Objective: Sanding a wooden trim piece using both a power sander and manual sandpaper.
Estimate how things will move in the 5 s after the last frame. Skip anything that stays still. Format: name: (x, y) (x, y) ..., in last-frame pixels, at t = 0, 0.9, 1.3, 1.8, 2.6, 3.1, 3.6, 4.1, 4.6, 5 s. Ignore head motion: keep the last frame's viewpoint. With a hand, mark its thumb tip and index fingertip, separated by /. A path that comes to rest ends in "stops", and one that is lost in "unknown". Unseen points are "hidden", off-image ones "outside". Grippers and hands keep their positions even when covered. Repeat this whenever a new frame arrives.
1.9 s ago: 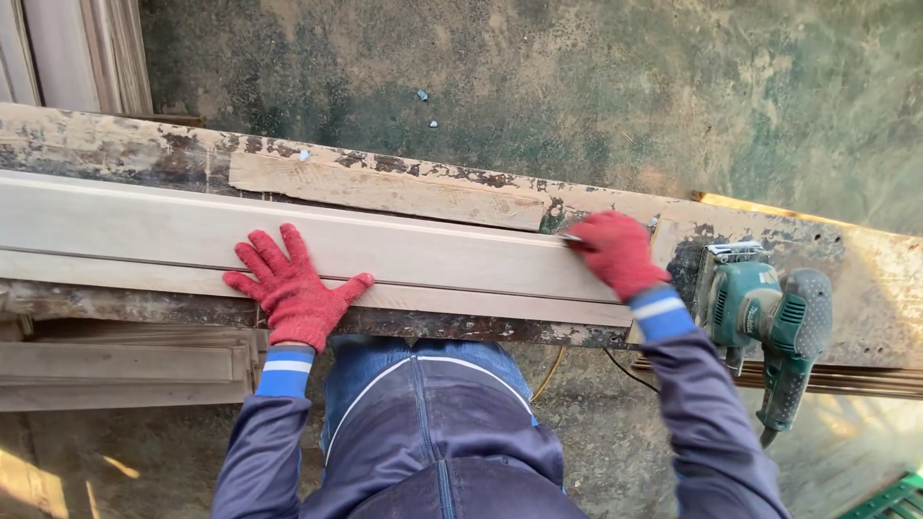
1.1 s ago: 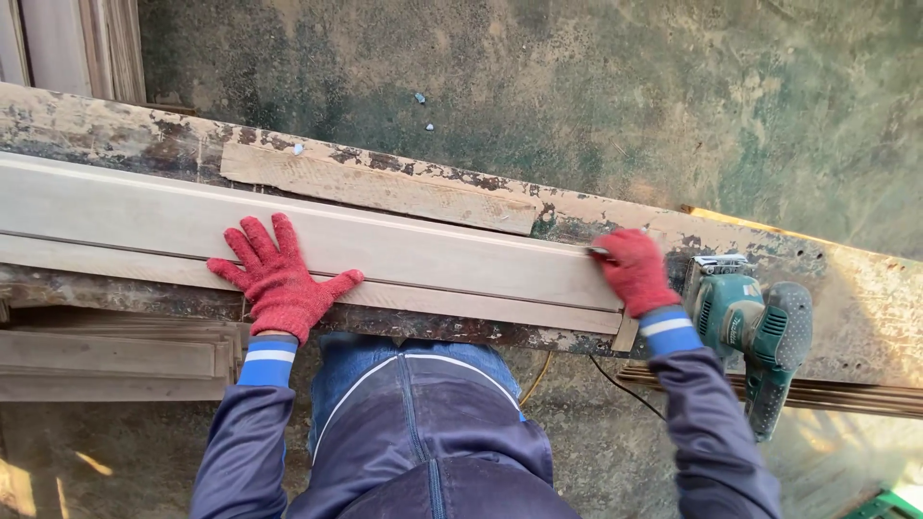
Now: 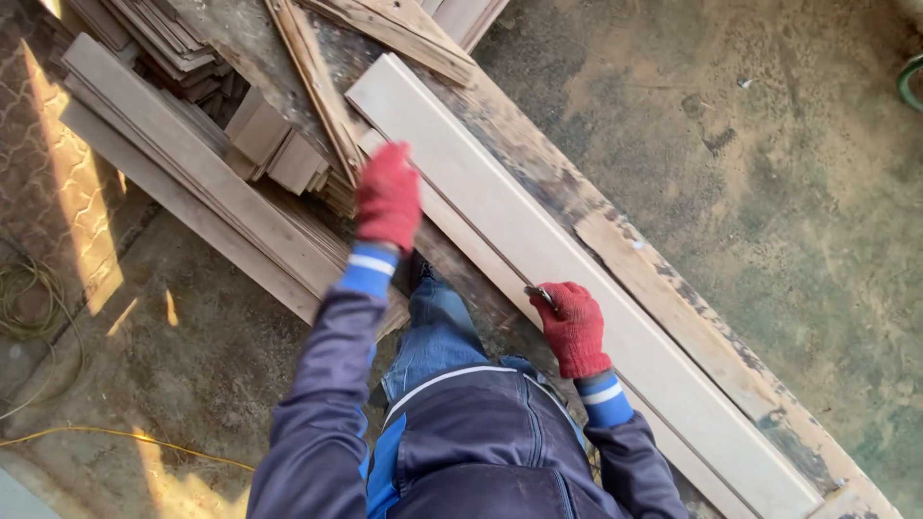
small folded sandpaper: (538, 293) (385, 123) (384, 111) (372, 96) (468, 203) (447, 178) (442, 181) (534, 275) (627, 374) (603, 349)
long pale wooden trim board: (574, 285) (520, 220) (511, 211) (510, 209) (530, 230) (536, 241) (548, 257) (547, 250) (567, 268) (567, 271)
left hand: (411, 176)/(405, 154) (360, 90)/(348, 94) (354, 84)/(348, 86) (354, 77)/(346, 77) (359, 88)/(351, 92) (358, 91)/(350, 90) (357, 93)/(354, 91) (453, 170)/(437, 105) (535, 243)/(529, 188) (539, 248)/(528, 185)
right hand: (525, 296)/(534, 295) (377, 121)/(394, 129) (374, 114)/(391, 117) (363, 101)/(385, 102) (457, 205)/(475, 211) (435, 175)/(455, 186) (436, 180)/(453, 186) (527, 272)/(540, 285) (622, 376)/(634, 380) (606, 349)/(613, 357)

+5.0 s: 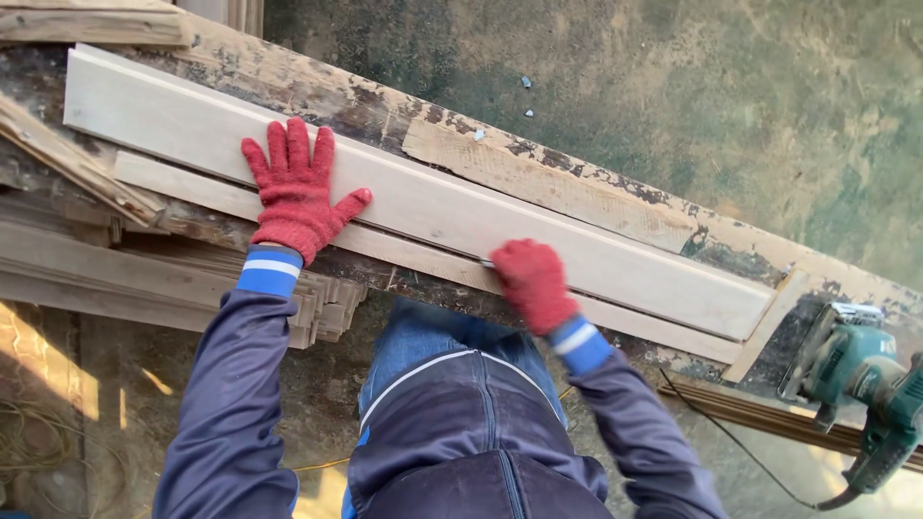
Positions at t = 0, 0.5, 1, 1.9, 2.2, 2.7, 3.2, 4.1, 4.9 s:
small folded sandpaper: (490, 264) (550, 279) (670, 317) (657, 314) (738, 338) (757, 343) (765, 316) (756, 326) (763, 331)
long pale wooden trim board: (415, 205) (410, 200) (474, 218) (499, 226) (505, 229) (502, 230) (519, 238) (518, 238) (501, 236)
left hand: (371, 197)/(325, 133) (369, 191)/(325, 127) (527, 267)/(485, 188) (529, 260)/(476, 185) (521, 268)/(483, 179) (517, 268)/(477, 179) (622, 312)/(614, 229) (624, 310)/(615, 230) (602, 308)/(607, 233)
right hand: (493, 261)/(502, 267) (561, 281)/(561, 282) (677, 315)/(679, 320) (670, 308)/(667, 314) (748, 347)/(749, 337) (769, 350)/(768, 346) (759, 309)/(767, 318) (749, 330)/(756, 328) (757, 339)/(770, 337)

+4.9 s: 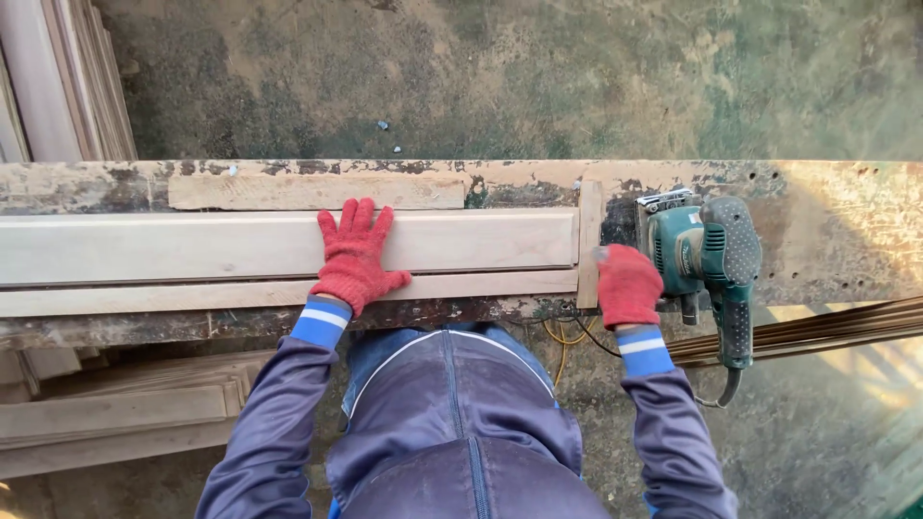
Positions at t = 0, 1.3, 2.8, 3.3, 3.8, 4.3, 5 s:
long pale wooden trim board: (260, 245) (273, 263) (161, 493) (51, 487) (91, 450) (90, 450) (78, 444)
left hand: (409, 282)/(387, 214) (399, 291)/(409, 286) (216, 492)/(212, 489) (134, 508)/(135, 499) (126, 469)/(129, 464) (129, 452)/(139, 452) (120, 466)/(131, 466)
right hand: (599, 264)/(610, 257) (525, 246)/(556, 253) outside (142, 515)/(173, 502) (209, 465)/(216, 445) (222, 449)/(231, 444) (259, 443)/(276, 431)

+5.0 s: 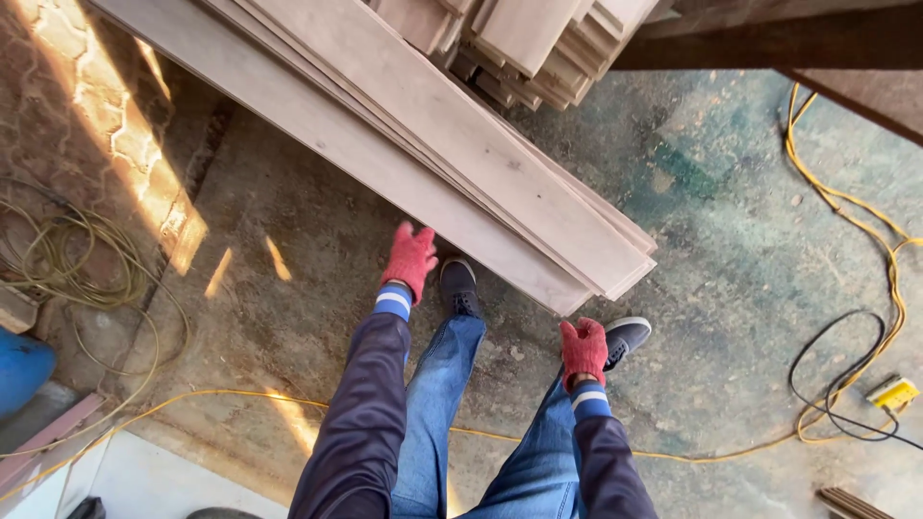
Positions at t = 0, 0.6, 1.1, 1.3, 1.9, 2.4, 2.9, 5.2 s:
left hand: (427, 226)/(411, 225) (448, 341)/(429, 318) (799, 464)/(772, 416) outside outside outside outside outside
right hand: (561, 323)/(579, 322) (659, 453)/(651, 445) outside outside outside outside outside unknown

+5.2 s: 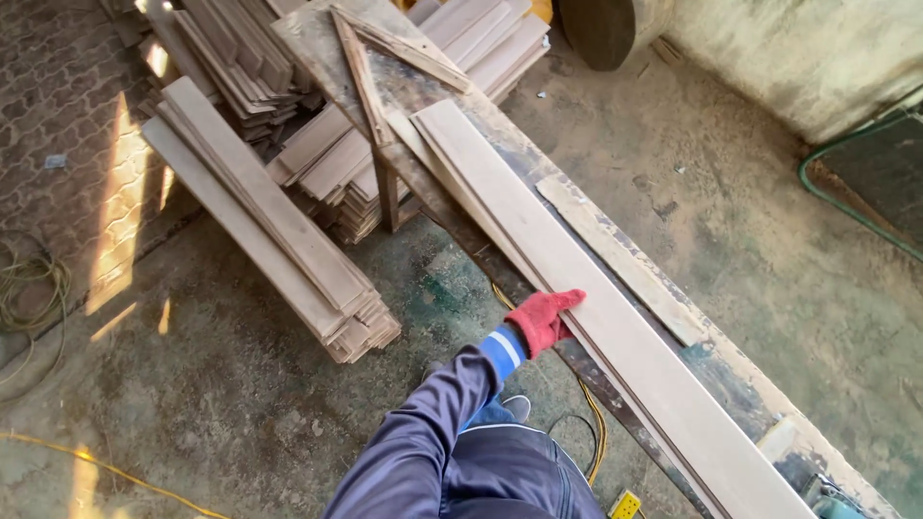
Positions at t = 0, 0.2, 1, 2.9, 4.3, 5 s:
long pale wooden trim board: (584, 296) (602, 292) (529, 238) (503, 213) stops
teal electric power sander: (834, 506) (834, 506) (834, 506) (657, 432) (489, 164) (419, 92)
left hand: (580, 295)/(575, 292) (574, 273)/(569, 281) (565, 247)/(554, 209) (504, 374)/(526, 369) (506, 144)/(517, 168) (435, 71)/(444, 98)

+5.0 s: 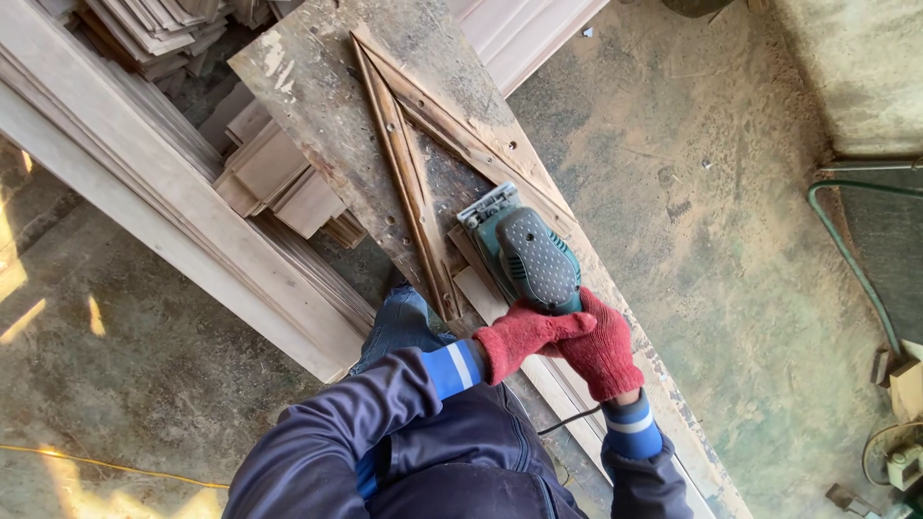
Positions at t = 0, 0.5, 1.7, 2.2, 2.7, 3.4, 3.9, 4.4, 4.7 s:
teal electric power sander: (525, 252) (523, 254) (670, 444) (601, 343) (517, 240) (601, 354) (688, 477) (678, 460) (669, 419)
left hand: (589, 322)/(573, 306) (580, 326)/(568, 311) outside/(660, 508) (651, 427)/(622, 415) (583, 307)/(558, 300) (656, 415)/(624, 390) outside outside/(678, 511) (729, 497)/(674, 471)
right hand: (557, 321)/(563, 307) (550, 326)/(561, 311) (645, 501)/(648, 493) (595, 406)/(603, 400) (534, 310)/(550, 301) (604, 423)/(618, 405) outside/(677, 514) (656, 506)/(662, 491) (649, 465)/(649, 445)

